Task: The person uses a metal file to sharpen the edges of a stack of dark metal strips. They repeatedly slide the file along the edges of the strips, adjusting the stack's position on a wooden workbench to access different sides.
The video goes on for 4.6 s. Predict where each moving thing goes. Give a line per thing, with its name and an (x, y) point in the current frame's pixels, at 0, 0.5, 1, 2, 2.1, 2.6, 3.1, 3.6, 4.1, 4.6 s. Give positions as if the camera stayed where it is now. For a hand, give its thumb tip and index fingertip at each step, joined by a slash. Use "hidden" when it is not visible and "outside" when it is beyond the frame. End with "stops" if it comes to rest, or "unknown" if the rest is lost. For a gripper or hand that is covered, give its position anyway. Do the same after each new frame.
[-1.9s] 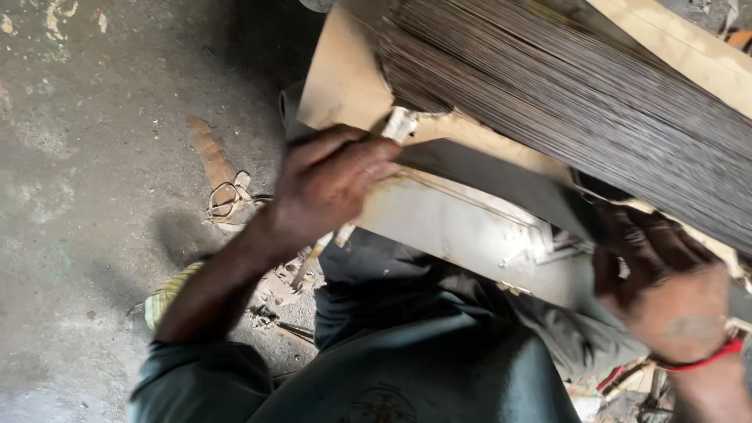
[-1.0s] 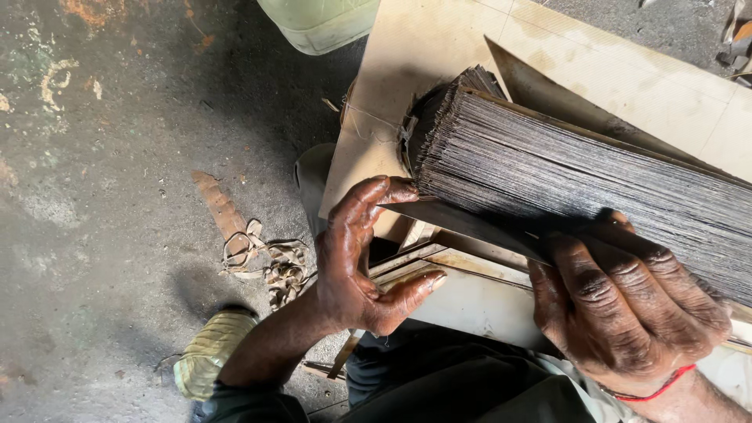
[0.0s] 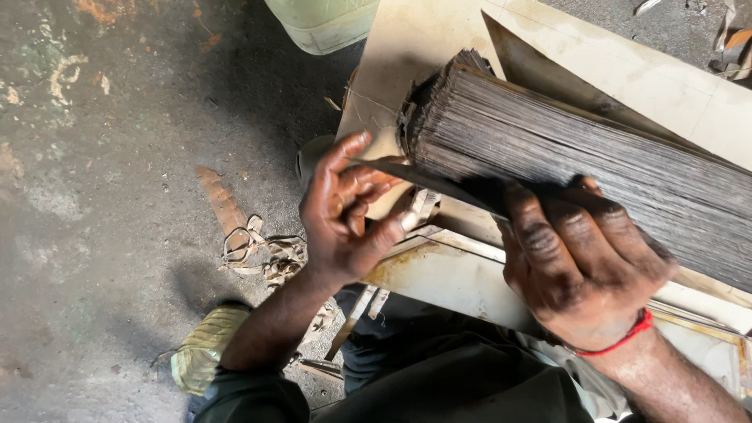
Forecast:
thin notched metal strip: (535, 223) (610, 268) (618, 267) (647, 261) (648, 260) (631, 253) (620, 252) hidden hidden hidden
left hand: (394, 217)/(360, 139) (360, 179)/(370, 177) (344, 175)/(346, 176) (481, 212)/(491, 211) (480, 209)/(483, 215) (482, 204)/(496, 212) (482, 211)/(508, 210) (535, 209)/(515, 214) (528, 203)/(497, 211) (508, 322)/(543, 262)
right hand: (513, 211)/(511, 185) (698, 303)/(705, 306) (744, 318)/(741, 307) outside outside outside outside/(751, 296) outside/(748, 279) outside (586, 339)/(627, 283)

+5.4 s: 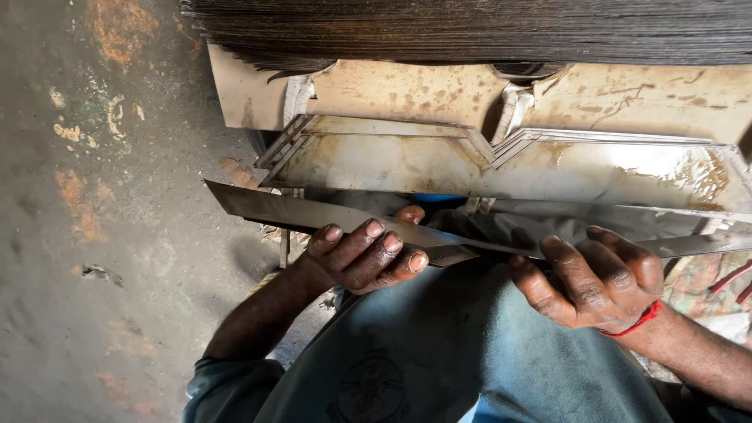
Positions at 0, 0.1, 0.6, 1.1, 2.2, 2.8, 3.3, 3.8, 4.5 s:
thin notched metal strip: (476, 243) (475, 243) (470, 224) (481, 218) (478, 177) (562, 102) (635, 86) (618, 63) (650, 78)
thin notched metal strip: (452, 254) (452, 251) (455, 234) (454, 244) (390, 189) (461, 200) stops
left hand: (398, 218)/(422, 249) (405, 215)/(424, 242) (415, 221)/(425, 185) (429, 224)/(436, 151) (363, 198)/(412, 118) (642, 125)/(672, 99) outside outside outside
right hand: (521, 263)/(514, 255) (522, 262)/(513, 253) (528, 236)/(514, 196) (526, 244)/(519, 192) outside outside outside outside outside

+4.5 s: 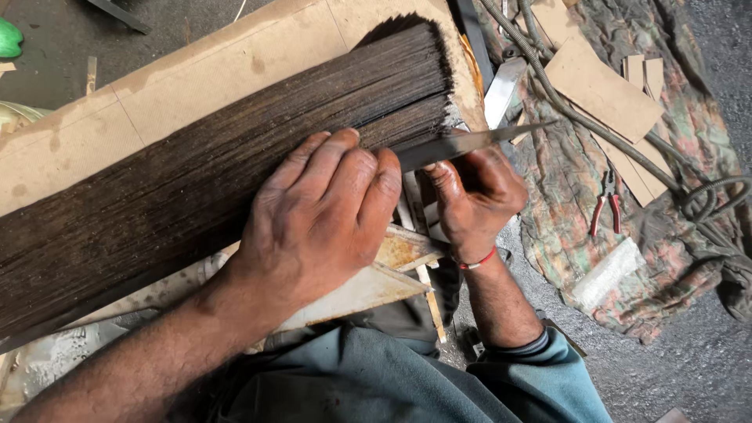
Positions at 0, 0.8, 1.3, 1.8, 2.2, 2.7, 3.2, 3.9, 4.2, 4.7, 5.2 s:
thin notched metal strip: (247, 237) (185, 257) (173, 266) (160, 268) (204, 255) hidden hidden hidden hidden hidden hidden
thin notched metal strip: (323, 300) (323, 300) (323, 300) (323, 300) (323, 300) (323, 300) (323, 300) (295, 252) (297, 226) (335, 213) (288, 243)
left hand: (382, 186)/(380, 157) (114, 292)/(113, 297) (111, 277)/(117, 278) (126, 288)/(114, 302) (129, 297)/(118, 297) (185, 247)/(158, 225) (231, 224)/(231, 222) (89, 336)/(78, 323) (28, 380)/(23, 383) outside/(1, 374) outside

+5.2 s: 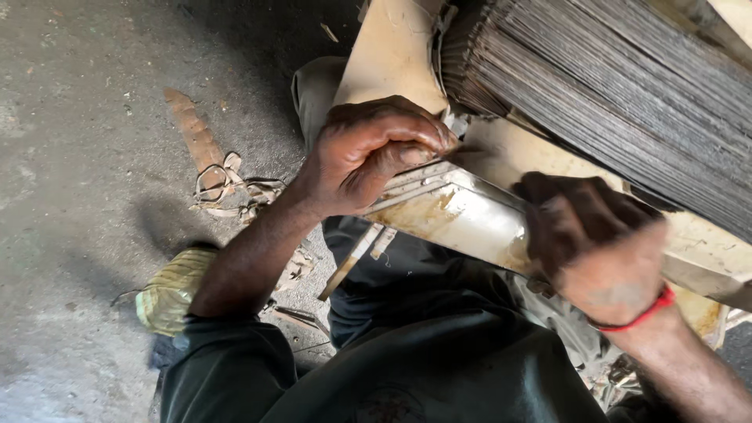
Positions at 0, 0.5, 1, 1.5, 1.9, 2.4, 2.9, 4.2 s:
thin notched metal strip: (623, 241) (587, 142) (547, 131) (553, 120) (614, 183) (635, 212) (631, 215) (619, 204)
left hand: (420, 160)/(433, 141) (440, 184)/(412, 64) (457, 187)/(413, 54) (434, 154)/(395, 30) (474, 99)/(455, 18) (381, 138)/(386, 115) (380, 156)/(388, 134) (443, 152)/(465, 140)
right hand: (544, 205)/(543, 175) (577, 151)/(600, 135) (542, 129)/(558, 113) (518, 121)/(555, 71) (638, 231)/(692, 221) outside (734, 288)/outside (673, 256)/(725, 261)

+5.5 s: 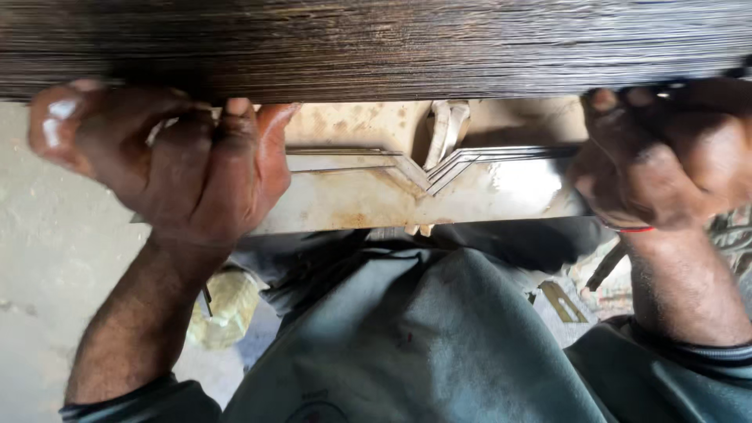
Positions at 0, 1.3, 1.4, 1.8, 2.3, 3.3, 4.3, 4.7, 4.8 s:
thin notched metal strip: hidden hidden hidden hidden hidden (414, 246) (547, 136) (697, 94) (705, 88)
small pile of notched metal strips: (421, 202) (421, 254) (427, 266) (415, 244) (415, 205) (411, 216) (409, 193) stops
left hand: (258, 131)/(234, 121) (351, 236)/(367, 274) (347, 244)/(366, 295) (356, 239)/(360, 243) (360, 214)/(355, 175) (357, 256)/(344, 194) (523, 156)/(569, 135) (729, 98)/outside outside
right hand: (586, 109)/(575, 107) (499, 246)/(497, 243) (504, 257)/(502, 254) (471, 241)/(459, 236) (452, 217)/(444, 180) (458, 248)/(434, 211) outside outside (718, 120)/outside

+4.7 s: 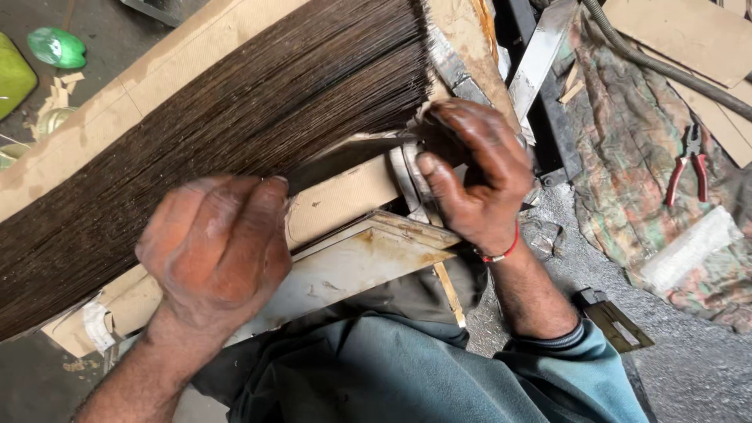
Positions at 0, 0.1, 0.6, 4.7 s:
thin notched metal strip: (235, 211) (253, 200) (255, 193) (190, 241)
left hand: (286, 191)/(284, 186) (296, 172)/(294, 167) (326, 150)/(328, 147) (157, 260)/(157, 266)
right hand: (420, 159)/(443, 116) (400, 165)/(429, 111) (406, 155)/(425, 116) unknown

